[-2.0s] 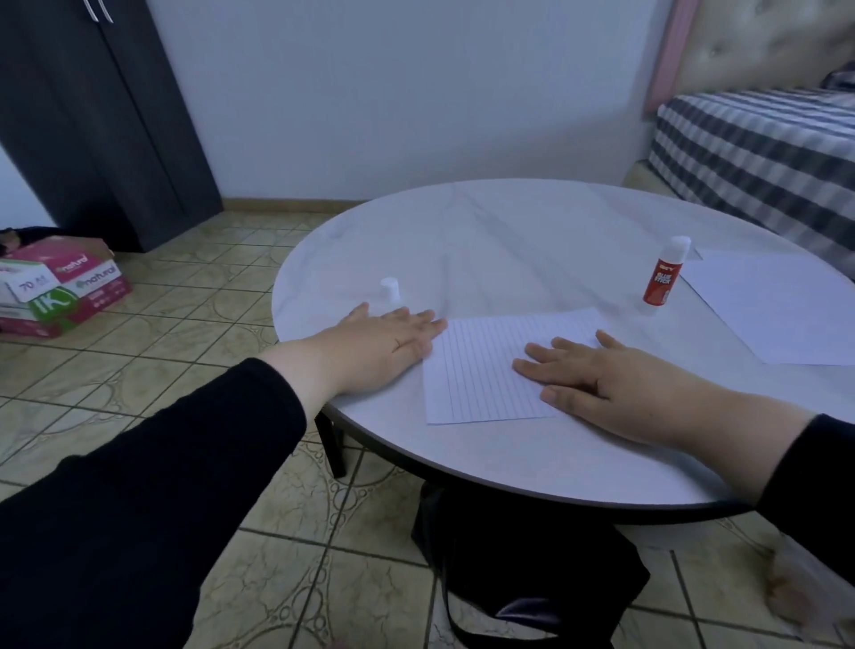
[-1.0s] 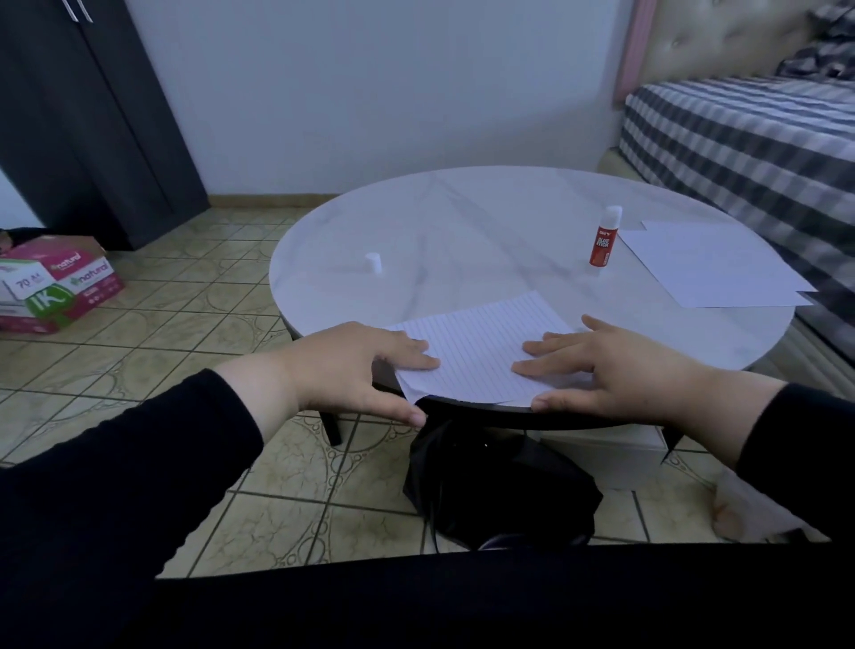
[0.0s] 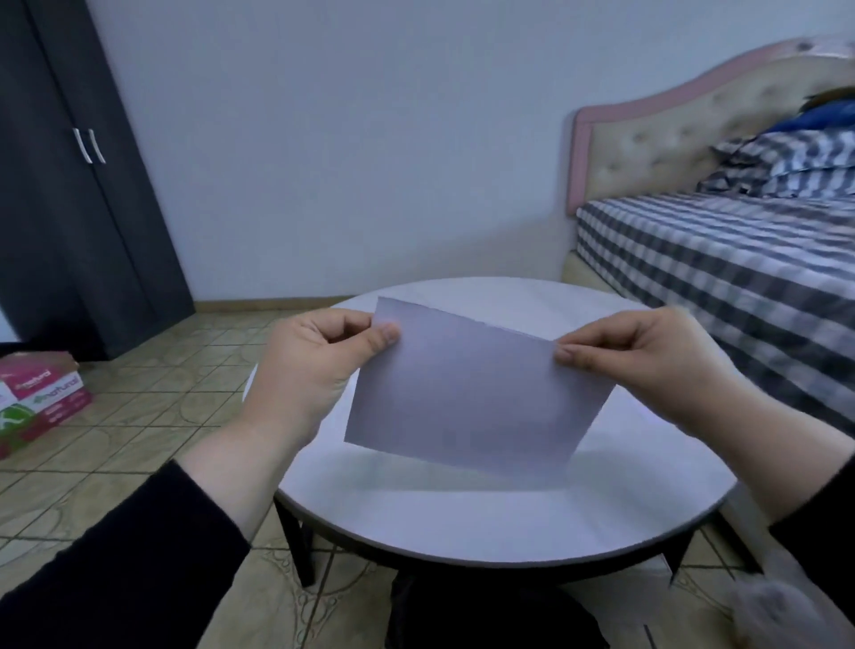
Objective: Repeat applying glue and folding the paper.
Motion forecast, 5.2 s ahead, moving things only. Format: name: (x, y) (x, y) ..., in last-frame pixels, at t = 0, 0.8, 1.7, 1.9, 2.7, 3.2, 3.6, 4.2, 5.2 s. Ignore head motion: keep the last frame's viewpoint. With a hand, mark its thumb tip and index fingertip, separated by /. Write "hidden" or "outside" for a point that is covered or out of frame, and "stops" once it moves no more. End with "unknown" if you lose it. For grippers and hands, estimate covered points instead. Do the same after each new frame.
folded lined paper sheet: (474, 395) (647, 440) (684, 379) (691, 384) (727, 466) (705, 442) (727, 468) (692, 468) (439, 360)
stack of folded white papers: (655, 369) (655, 369) (655, 369) (655, 369) (701, 398) (688, 374) (655, 428) (675, 348) (436, 239)
left hand: (390, 328)/(392, 328) (546, 385)/(549, 354) (692, 438)/(663, 388) (712, 440)/(674, 399) (690, 543)/(647, 522) (667, 493)/(646, 459) (702, 524)/(647, 492) (608, 446)/(594, 389) (380, 342)/(354, 278)
right hand: (557, 356)/(552, 346) (705, 389)/(699, 374) (751, 380)/(763, 379) (744, 394)/(763, 386) (760, 464)/(787, 478) (766, 423)/(788, 410) (796, 452)/(781, 445) (757, 437)/(758, 387) (500, 328)/(502, 280)

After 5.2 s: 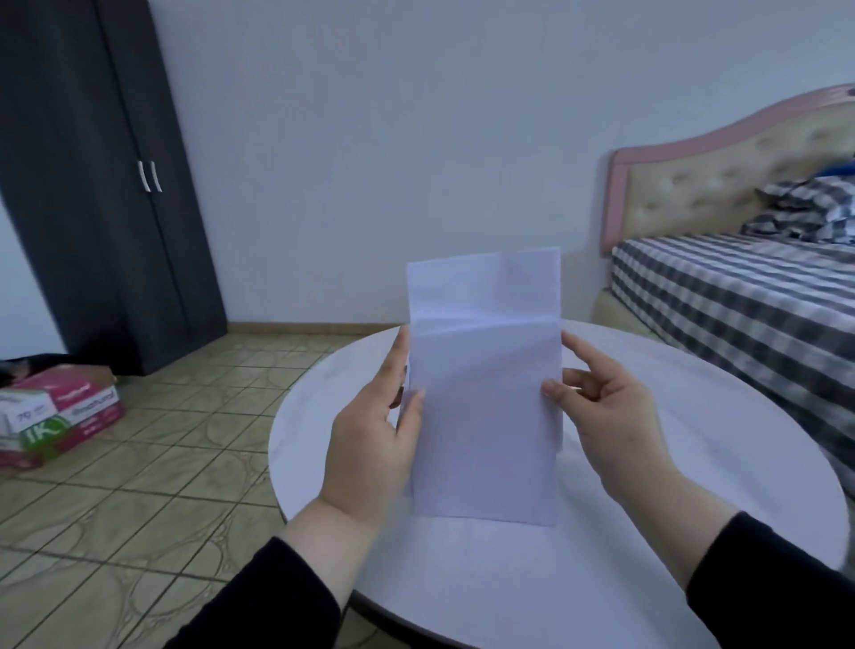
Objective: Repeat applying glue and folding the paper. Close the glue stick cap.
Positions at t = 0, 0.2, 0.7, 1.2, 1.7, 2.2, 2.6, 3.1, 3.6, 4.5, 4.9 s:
folded lined paper sheet: (484, 419) (482, 442) (484, 425) (475, 422) (469, 425) (465, 426) (464, 424) (472, 414) (511, 474) (520, 486) (520, 486)
stack of folded white papers: (484, 288) (483, 306) (483, 285) (479, 293) (475, 307) (471, 325) hidden hidden hidden hidden hidden
left hand: (420, 395)/(398, 328) (413, 404)/(396, 349) (417, 385)/(396, 321) (409, 392)/(397, 347) (413, 402)/(382, 341) (408, 405)/(376, 347) (401, 399)/(378, 345) (414, 382)/(419, 348) (456, 438)/(438, 458) (410, 430)/(391, 393) (396, 437)/(387, 414)
right hand: (550, 386)/(555, 335) (547, 399)/(550, 366) (549, 380)/(554, 327) (539, 391)/(558, 330) (528, 398)/(541, 345) (527, 402)/(532, 348) (536, 389)/(552, 323) (539, 389)/(548, 330) (563, 443)/(545, 450) (611, 431)/(645, 428) (604, 425)/(620, 420)

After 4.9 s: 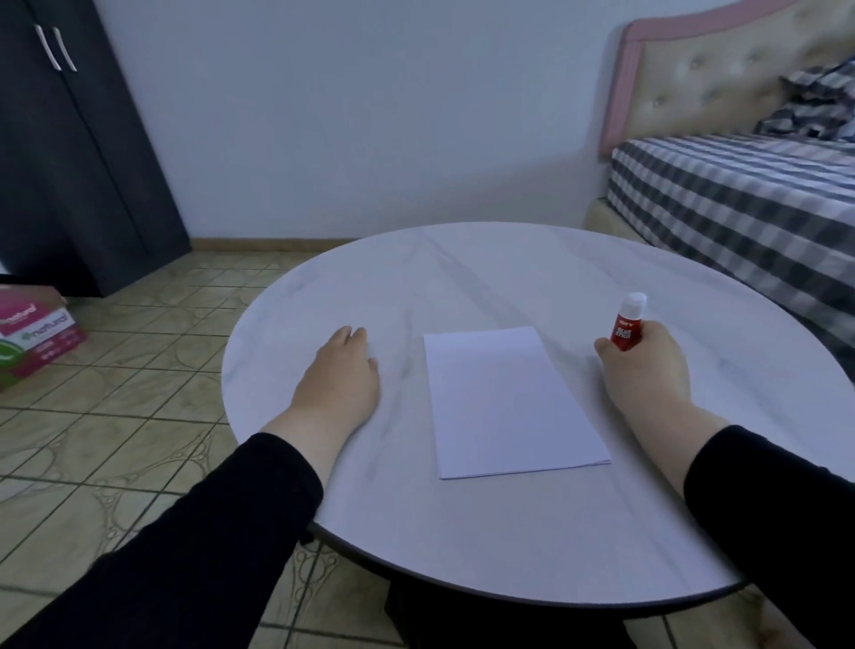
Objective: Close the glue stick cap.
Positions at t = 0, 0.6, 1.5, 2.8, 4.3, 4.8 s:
red glue stick: (628, 329) (571, 351) (597, 363) (511, 308) (451, 287) (445, 283)
left hand: (369, 356)/(359, 330) (455, 347)/(453, 334) (548, 356)/(536, 349) (481, 300)/(471, 285) (450, 277)/(440, 263) (447, 272)/(440, 261)
right hand: (607, 337)/(624, 332) (553, 367)/(552, 348) (554, 385)/(555, 365) (508, 353)/(510, 340) (499, 314)/(464, 336) (486, 316)/(461, 330)

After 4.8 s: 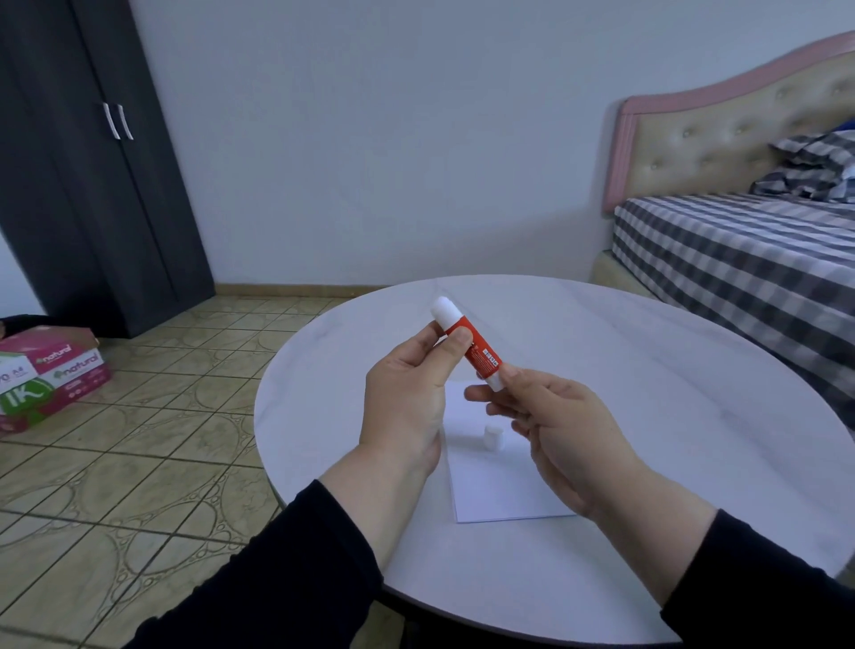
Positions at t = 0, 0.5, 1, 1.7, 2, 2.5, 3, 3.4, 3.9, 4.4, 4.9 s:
red glue stick: (472, 345) (470, 344) (474, 344) (479, 344) (483, 347) (485, 348) (546, 371) (537, 404) (534, 419) (522, 425) (516, 424)
white glue stick cap: (493, 436) (493, 436) (493, 436) (493, 436) (493, 436) (493, 436) (493, 436) (500, 415) (510, 385) (509, 396) (502, 404)
left hand: (467, 329)/(460, 319) (464, 327)/(457, 322) (462, 327)/(456, 322) (469, 329)/(464, 318) (468, 331)/(465, 325) (471, 334)/(467, 326) (496, 414)/(491, 370) (484, 430)/(500, 411) (512, 387)/(509, 369) (510, 400)/(518, 375) (503, 406)/(507, 382)
right hand: (500, 368)/(478, 379) (495, 367)/(482, 375) (494, 378)/(495, 367) (492, 377)/(490, 362) (501, 375)/(500, 365) (500, 378)/(500, 370) (548, 382)/(544, 380) (542, 421)/(534, 400) (533, 439)/(532, 418) (528, 439)/(522, 418) (520, 436)/(511, 416)

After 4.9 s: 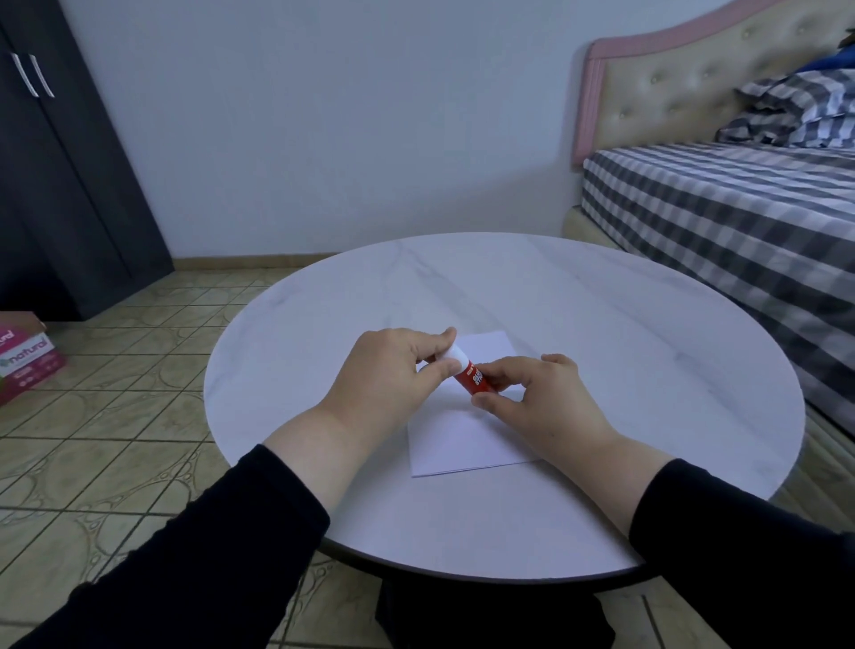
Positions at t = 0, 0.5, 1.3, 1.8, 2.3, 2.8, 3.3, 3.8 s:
red glue stick: (472, 377) (482, 378) (499, 351) (497, 367) (489, 377) (481, 373) (483, 364) (542, 323)
white glue stick cap: (453, 357) (474, 356) (490, 327) (478, 348) (465, 368) (459, 366) (455, 352) (527, 305)
left hand: (456, 359)/(460, 334) (470, 352)/(473, 323) (486, 384)/(478, 326) (484, 351)/(485, 355) (471, 361)/(471, 364) (461, 351)/(451, 377) (461, 347)/(457, 355) (490, 384)/(465, 349)
right hand: (476, 389)/(467, 369) (484, 392)/(475, 376) (503, 374)/(498, 353) (506, 375)/(502, 376) (495, 381)/(490, 381) (495, 380)/(491, 378) (488, 359)/(491, 362) (539, 332)/(536, 320)

